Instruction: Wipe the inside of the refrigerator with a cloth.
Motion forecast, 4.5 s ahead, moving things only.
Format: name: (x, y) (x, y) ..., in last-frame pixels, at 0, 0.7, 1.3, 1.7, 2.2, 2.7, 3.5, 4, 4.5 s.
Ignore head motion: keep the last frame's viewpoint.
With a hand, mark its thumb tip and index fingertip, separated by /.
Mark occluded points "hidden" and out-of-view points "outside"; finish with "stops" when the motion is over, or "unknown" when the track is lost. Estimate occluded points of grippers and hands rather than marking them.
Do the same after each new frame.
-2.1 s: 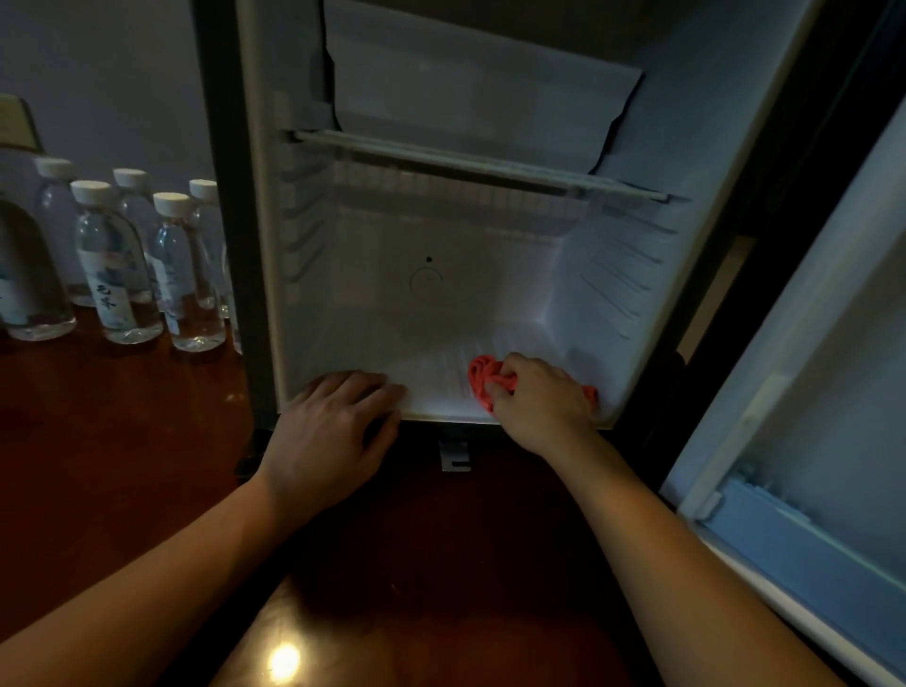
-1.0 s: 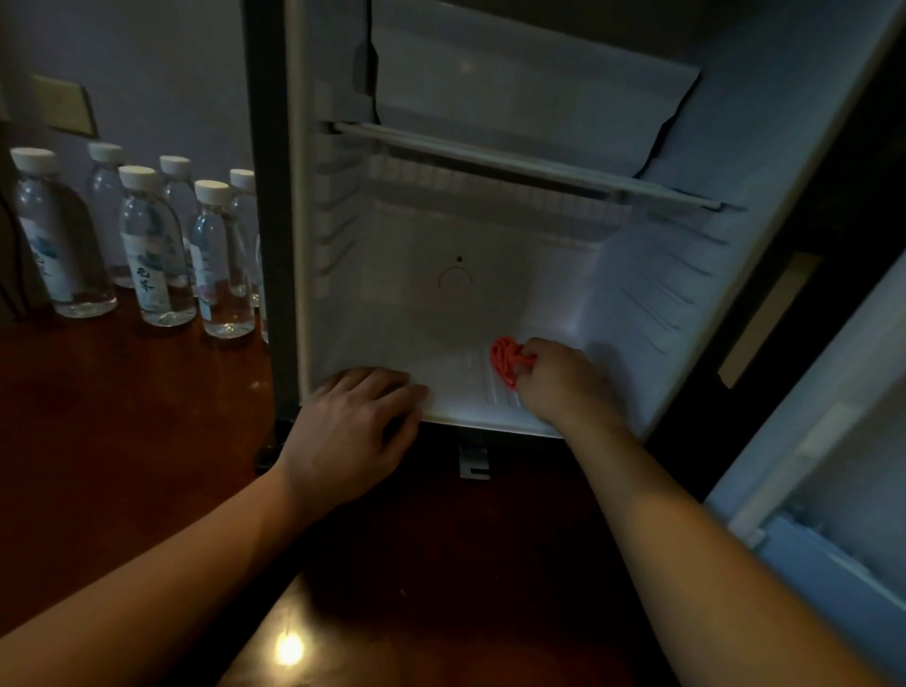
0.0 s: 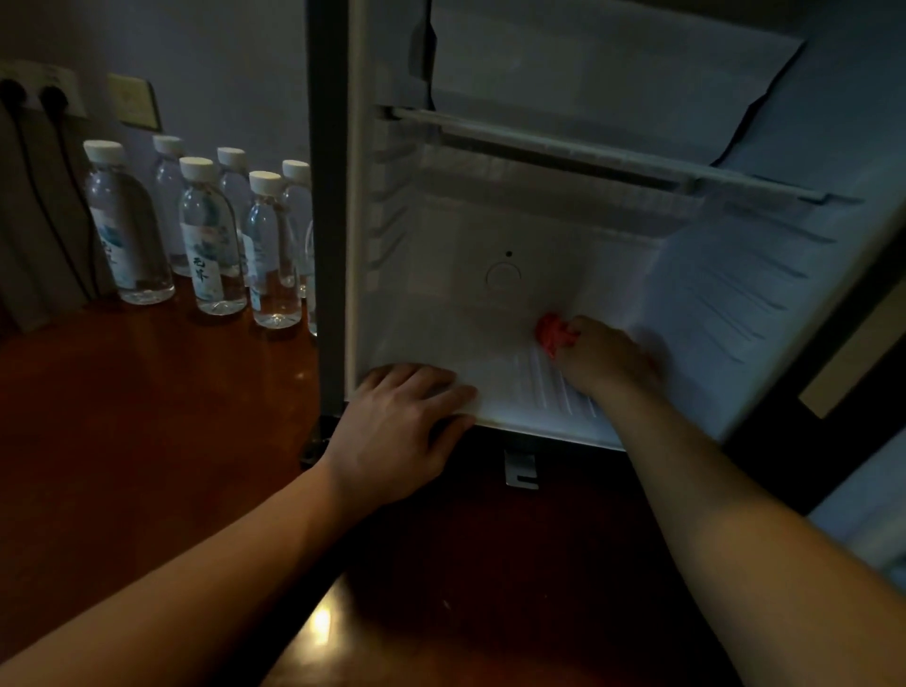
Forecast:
red cloth: (556, 334) (556, 323) (541, 365) (544, 340) (629, 272) (620, 254) (617, 251) (577, 251) (602, 263)
left hand: (465, 419)/(465, 393) (466, 419)/(465, 396) (471, 423)/(468, 399) (505, 371)/(495, 339) (503, 358)/(497, 332) stops
right hand: (552, 314)/(559, 332) (547, 307)/(558, 319) (534, 351)/(545, 365) (557, 346)/(552, 342) (651, 251)/(635, 281) (609, 263)/(639, 248) (604, 268)/(631, 244) (571, 272)/(597, 238) (594, 277)/(626, 252)

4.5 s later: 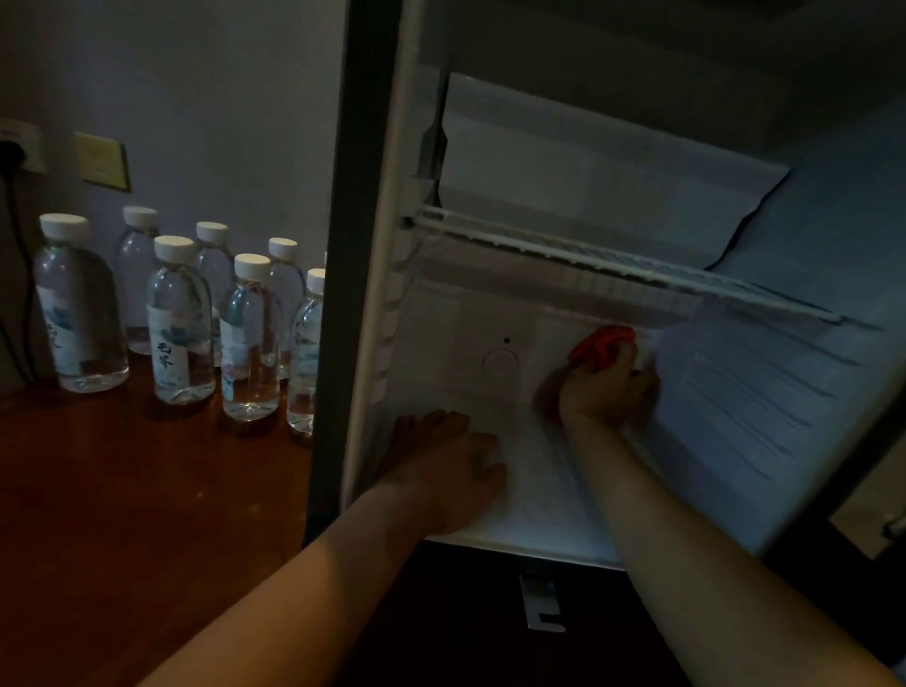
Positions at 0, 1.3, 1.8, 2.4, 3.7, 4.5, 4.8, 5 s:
red cloth: (600, 351) (541, 325) (586, 344) (511, 316) (522, 332) (447, 340) (484, 363) (479, 358)
left hand: (506, 460)/(500, 432) (506, 457)/(499, 446) (506, 461)/(502, 435) (500, 460)/(496, 442) (485, 476)/(480, 437) stops
right hand: (593, 366)/(623, 341) (526, 344)/(547, 309) (584, 384)/(585, 353) (499, 350)/(490, 332) (532, 380)/(512, 343) (426, 371)/(432, 360) (471, 394)/(474, 371) (468, 397)/(472, 374)

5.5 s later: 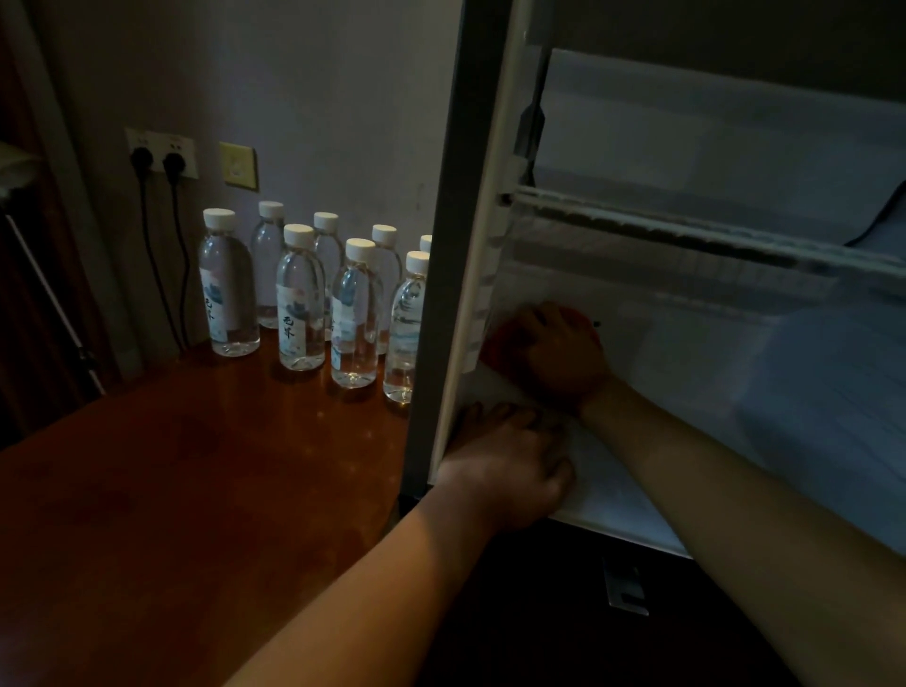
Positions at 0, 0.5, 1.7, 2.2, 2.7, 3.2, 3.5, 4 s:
red cloth: (527, 337) (595, 364) (575, 346) (653, 375) (625, 367) (681, 375) (623, 322) (669, 326)
right hand: (506, 356)/(517, 348) (585, 372)/(592, 372) (556, 373)/(574, 352) (642, 383)/(653, 380) (602, 370)/(612, 359) (681, 403)/(689, 368) (618, 354)/(631, 315) (671, 364)/(681, 323)

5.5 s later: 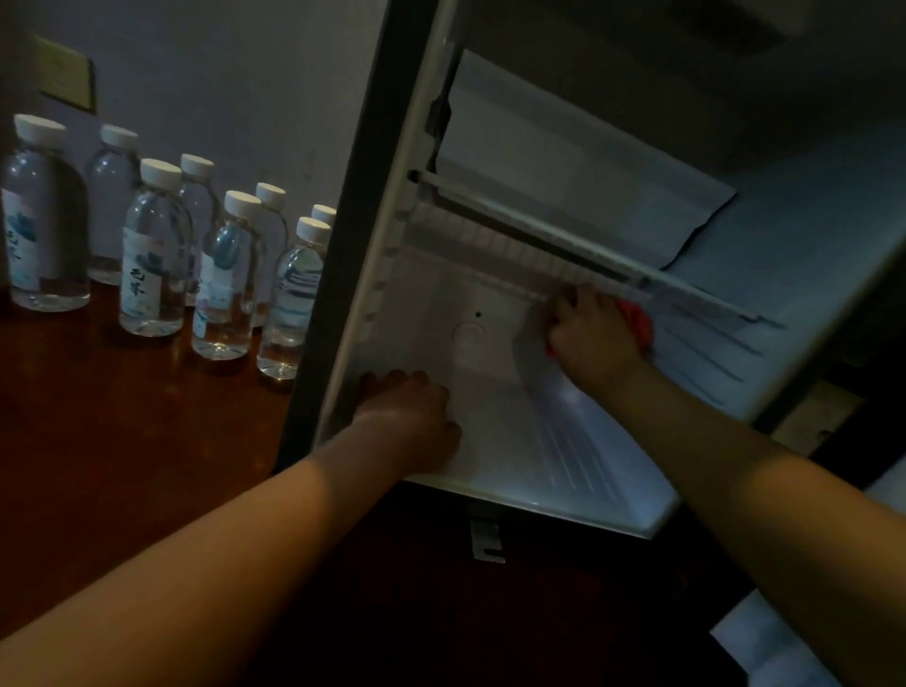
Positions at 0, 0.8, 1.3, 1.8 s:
red cloth: (620, 324) (638, 351) (632, 358) (628, 364)
left hand: (461, 417)/(442, 401) (487, 427)/(475, 394) stops
right hand: (584, 356)/(587, 348) (588, 386)/(591, 354) unknown

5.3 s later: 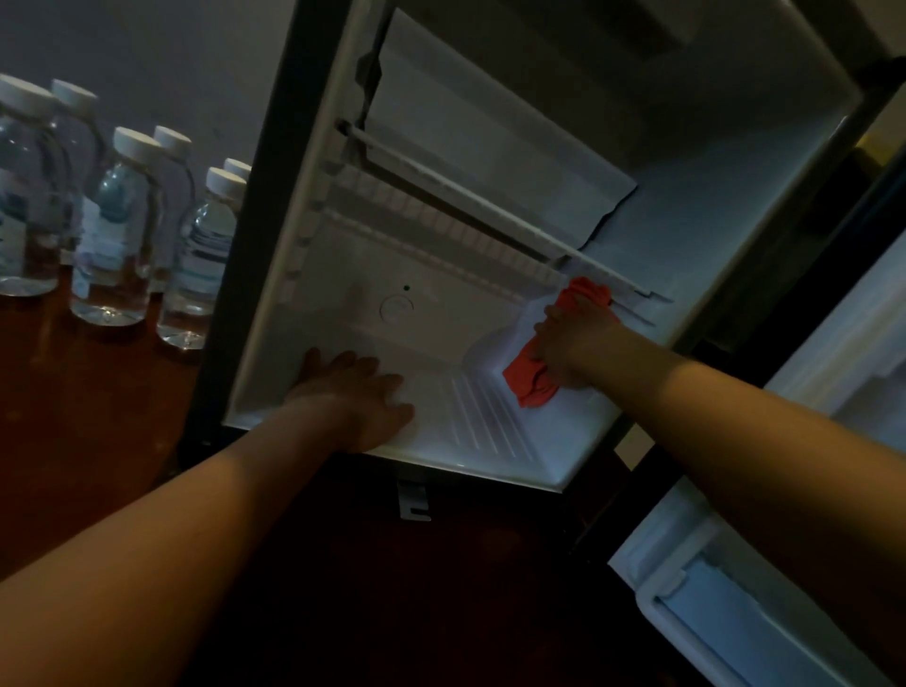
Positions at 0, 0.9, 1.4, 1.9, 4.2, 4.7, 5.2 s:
red cloth: (552, 347) (553, 340) (556, 344) (558, 348) hidden hidden (532, 348)

